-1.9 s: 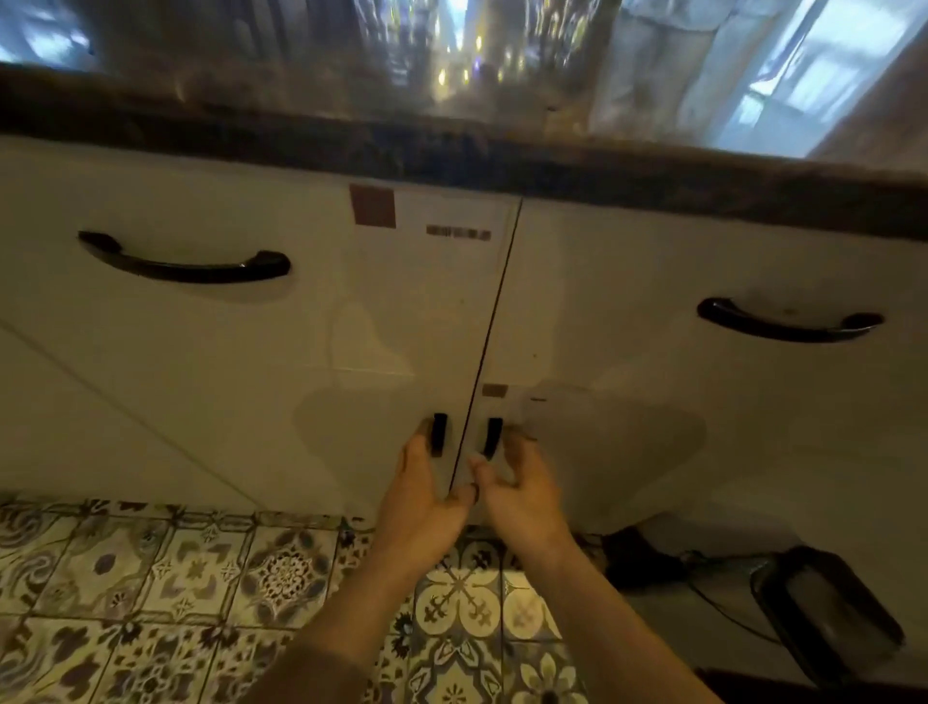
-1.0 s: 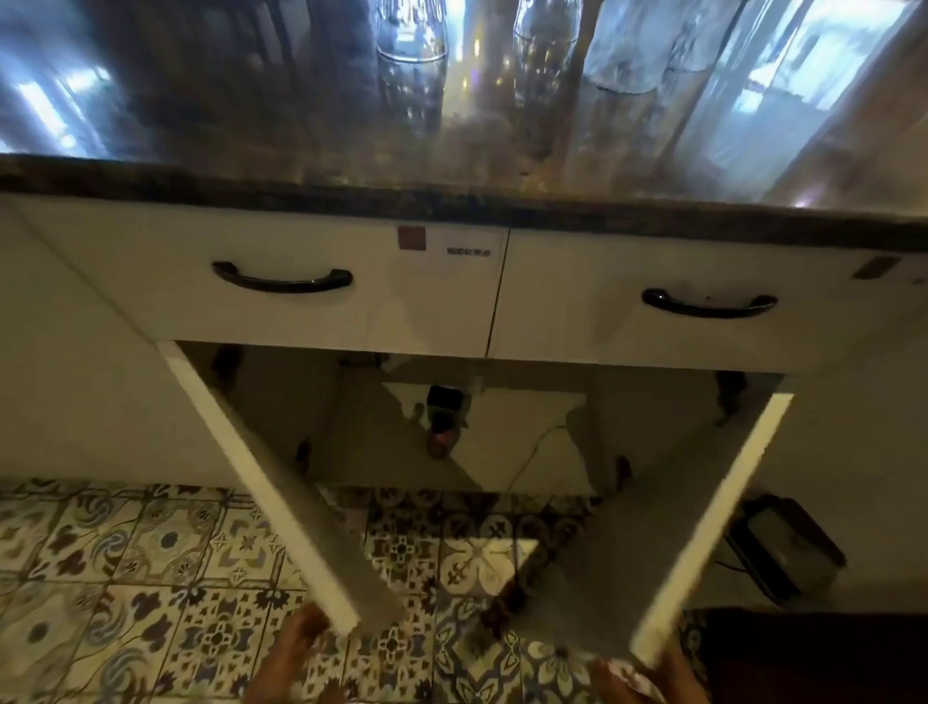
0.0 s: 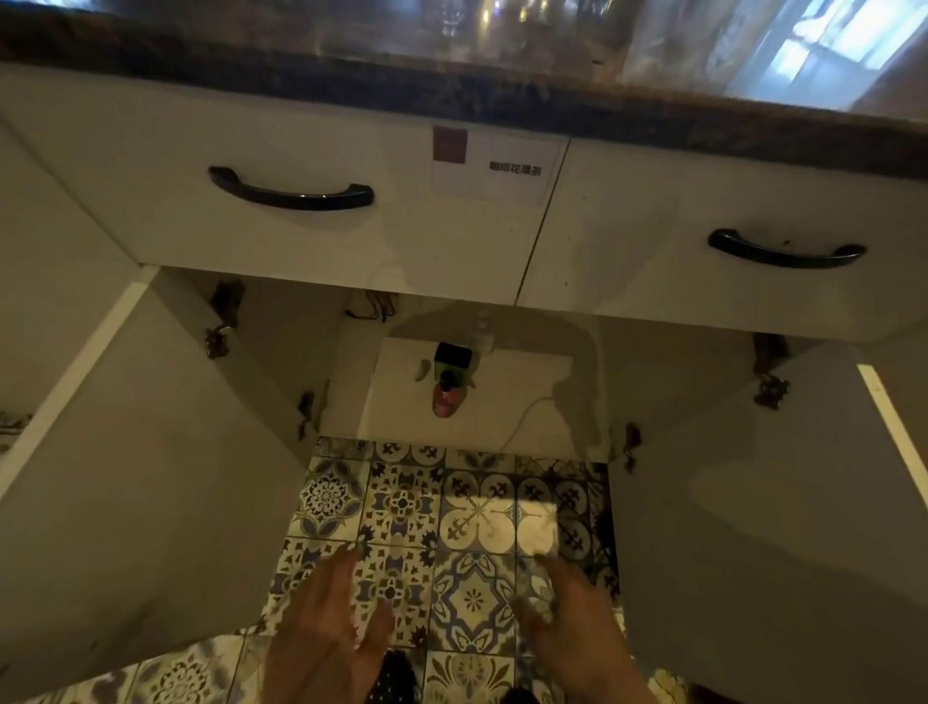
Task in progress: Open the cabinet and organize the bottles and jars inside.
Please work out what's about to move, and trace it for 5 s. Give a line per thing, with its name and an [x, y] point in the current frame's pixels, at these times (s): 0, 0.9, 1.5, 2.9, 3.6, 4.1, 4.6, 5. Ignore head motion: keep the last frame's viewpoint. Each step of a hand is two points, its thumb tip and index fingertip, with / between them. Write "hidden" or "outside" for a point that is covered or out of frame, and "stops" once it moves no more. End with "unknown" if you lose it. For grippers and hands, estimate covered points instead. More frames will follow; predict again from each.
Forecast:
red pump bottle with black top: [448, 396] [448, 396] [448, 396] [365, 362] [362, 348] stops
small white pill bottle: [422, 370] [422, 370] [422, 370] [422, 370] [422, 370] [422, 370] [408, 378] [354, 387]

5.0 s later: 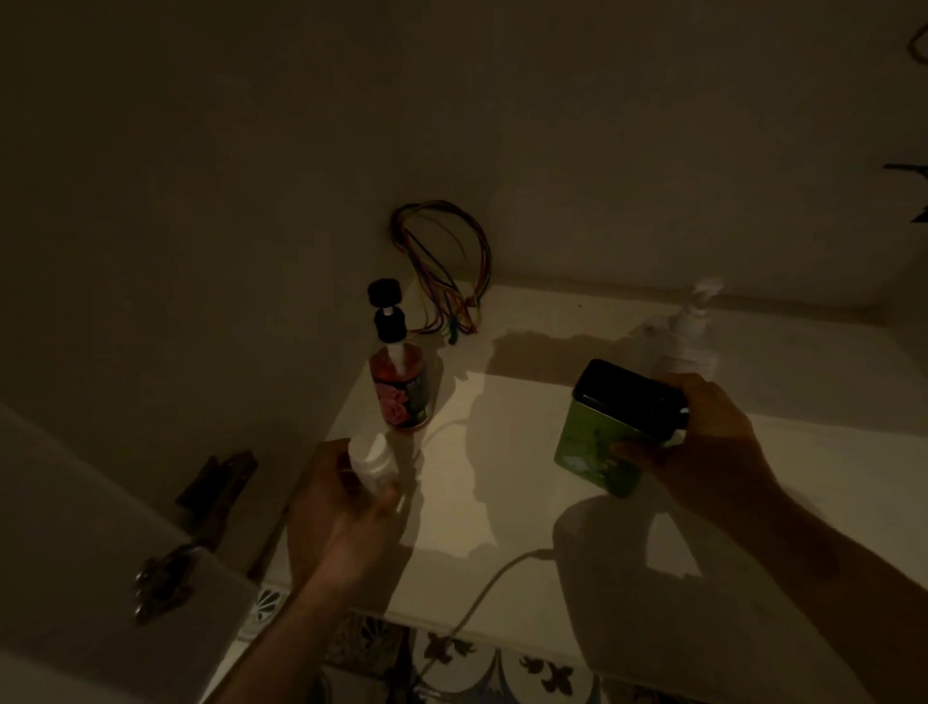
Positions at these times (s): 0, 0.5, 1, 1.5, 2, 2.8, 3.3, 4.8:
red pump bottle with black top: [399, 377] [399, 377] [399, 377] [399, 377] [401, 382] [375, 375] stops
small white pill bottle: [374, 463] [370, 432] [353, 435] hidden hidden hidden hidden [354, 427]
green tin with black lid: [616, 425] [472, 497] [445, 501] [376, 502] [337, 480] [327, 483] stops
white pump bottle: [684, 348] [684, 348] [684, 348] [684, 348] [684, 348] [669, 360] [667, 360] [437, 346]
left hand: [394, 486]/[365, 453] [401, 440]/[367, 425] [377, 445]/[338, 437] [338, 340]/[311, 298] [429, 349]/[367, 308] [366, 332]/[344, 325] [362, 300]/[311, 279] unknown
right hand: [618, 452]/[651, 385] [472, 540]/[494, 448] [440, 549]/[461, 460] [364, 554]/[395, 454] [317, 502]/[365, 414] [647, 387]/[683, 369] [665, 377]/[697, 322] [428, 348]/[450, 303]

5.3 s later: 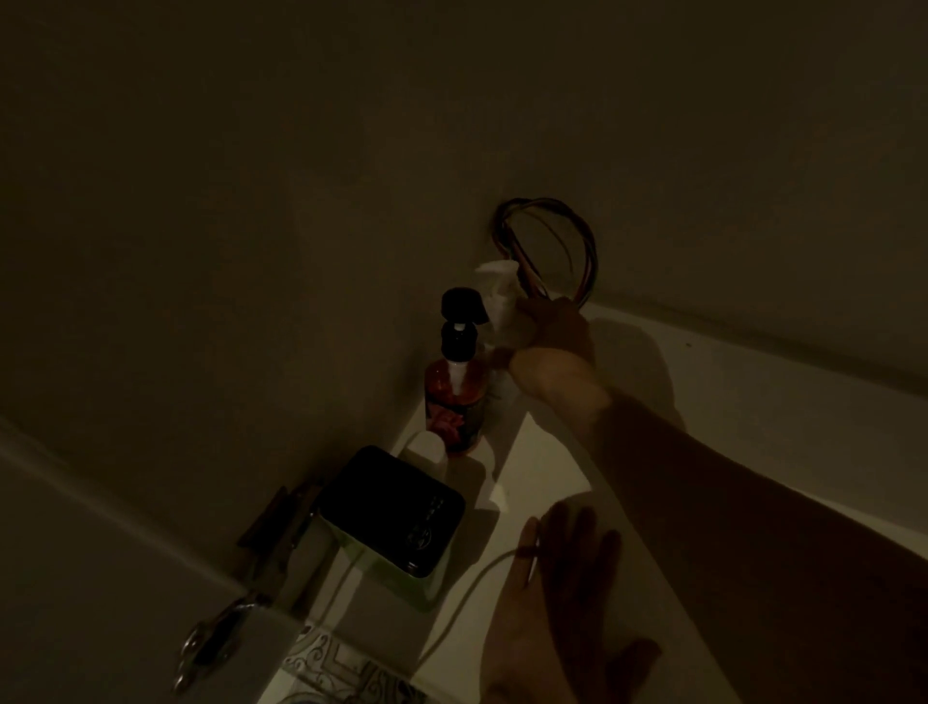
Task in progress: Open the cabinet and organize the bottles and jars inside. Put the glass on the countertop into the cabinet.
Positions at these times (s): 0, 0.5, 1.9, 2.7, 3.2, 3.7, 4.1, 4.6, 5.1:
right hand: [486, 355]/[515, 307] [567, 391]/[585, 356] unknown

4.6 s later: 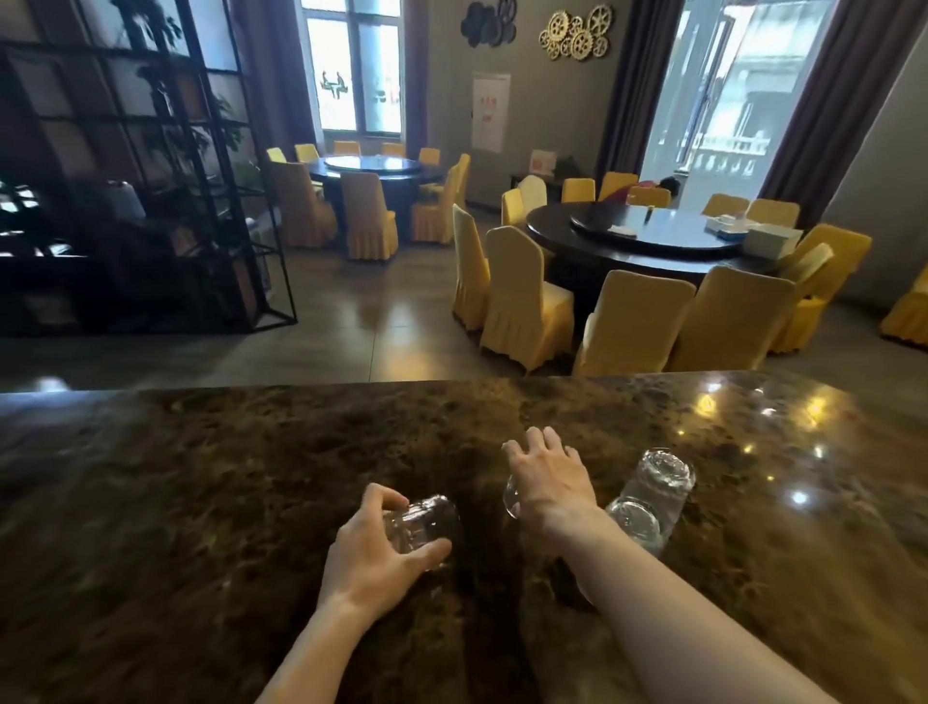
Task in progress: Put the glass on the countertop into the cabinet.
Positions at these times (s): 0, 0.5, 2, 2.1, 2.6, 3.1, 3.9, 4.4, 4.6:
short clear glass: [420, 525] [404, 560] [468, 529] [468, 529] [493, 533] stops
short clear glass: [516, 494] [507, 505] [477, 634] [476, 634] [501, 624] stops
tall textured glass: [628, 531] [628, 531] [628, 531] [628, 531] [628, 531] [628, 569] [546, 407] [571, 440] [570, 462]
tall textured glass: [657, 494] [657, 494] [657, 494] [657, 494] [657, 494] [650, 509] [640, 491] [639, 572] [630, 582]
left hand: [450, 549]/[408, 504] [440, 582]/[380, 506] [497, 570]/[456, 493] [496, 573]/[456, 492] [564, 468]/[539, 417] [640, 576]/[657, 486] [549, 395]/[546, 407] [614, 473]/[557, 418] [613, 497]/[564, 437]
right hand: [517, 498]/[508, 443] [508, 488]/[509, 461] outside/[482, 592] outside/[483, 593] [611, 508]/[614, 486] [662, 508]/[630, 454] [655, 513]/[630, 508] [609, 640]/[622, 534] [600, 634]/[614, 542]

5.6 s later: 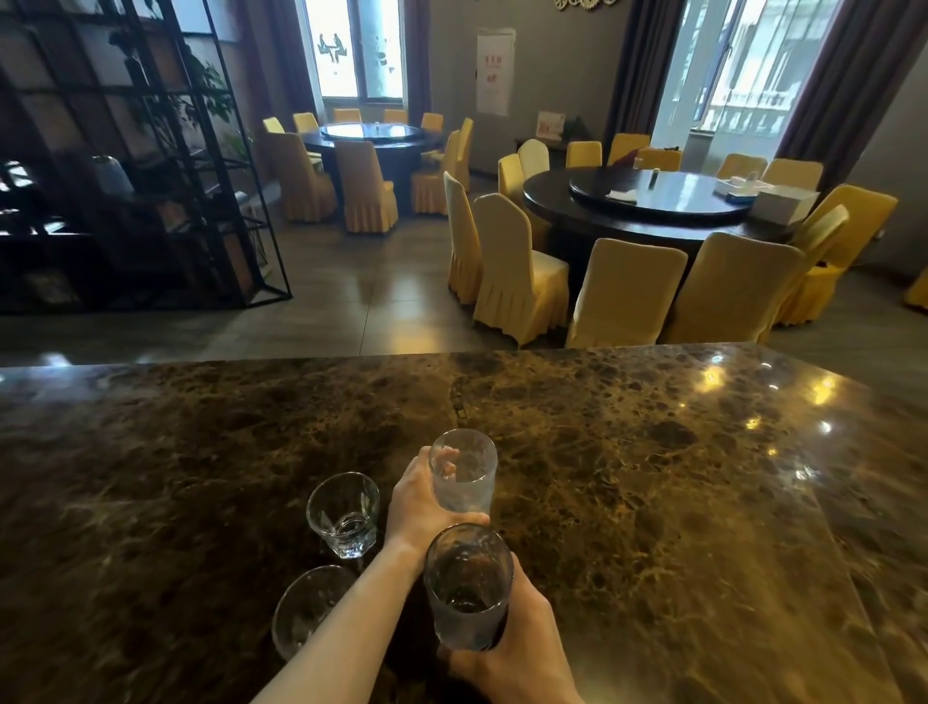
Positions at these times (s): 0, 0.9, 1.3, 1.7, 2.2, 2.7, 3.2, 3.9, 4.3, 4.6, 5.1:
short clear glass: [345, 514] [345, 514] [345, 514] [345, 514] [330, 518] [339, 520] [324, 522] outside outside outside outside
short clear glass: [309, 611] [309, 611] [309, 611] [309, 611] [301, 625] [320, 623] [267, 654] outside outside outside outside
left hand: [494, 517]/[456, 458] [496, 520]/[458, 458] [475, 516]/[422, 425] [336, 525]/[312, 517] [355, 669]/[283, 523] [352, 674]/[305, 578] outside/[249, 607] outside outside outside outside
right hand: [438, 655]/[456, 569] [438, 656]/[467, 557] [443, 690]/[482, 550] [506, 516]/[504, 510] [333, 547]/[322, 457] [334, 557]/[321, 471] [307, 565]/[314, 447] outside outside outside outside

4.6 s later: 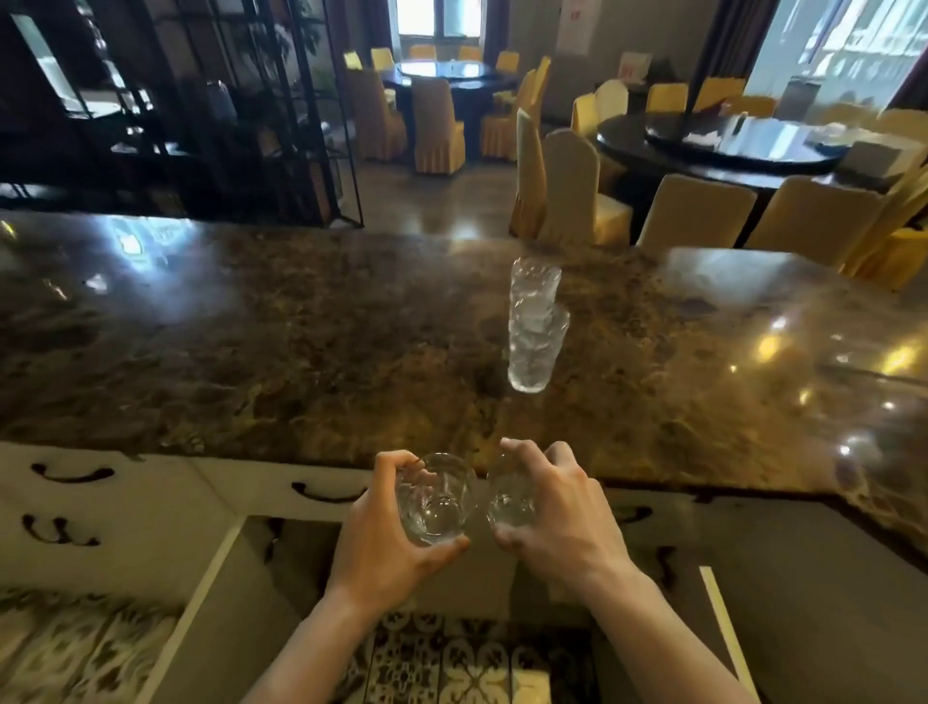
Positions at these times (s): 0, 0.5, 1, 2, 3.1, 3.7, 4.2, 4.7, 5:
short clear glass: [512, 494] [459, 604] [443, 616] [440, 584] [426, 569] [426, 569] [431, 581] hidden hidden
short clear glass: [435, 498] [392, 609] [407, 605] [432, 523] stops
left hand: [473, 548]/[421, 466] [417, 648]/[386, 582] [421, 628]/[400, 589] [442, 537]/[424, 519] [410, 552]/[406, 527] [409, 549]/[408, 530] [430, 562]/[425, 538] [453, 591]/[443, 576] [465, 629]/[460, 622]
right hand: [493, 529]/[503, 437] [444, 629]/[455, 559] [434, 635]/[443, 584] [430, 594]/[437, 558] [420, 580]/[432, 550] [413, 575]/[433, 547] [442, 574]/[449, 559] [466, 600]/[473, 590] [494, 614]/[502, 602]

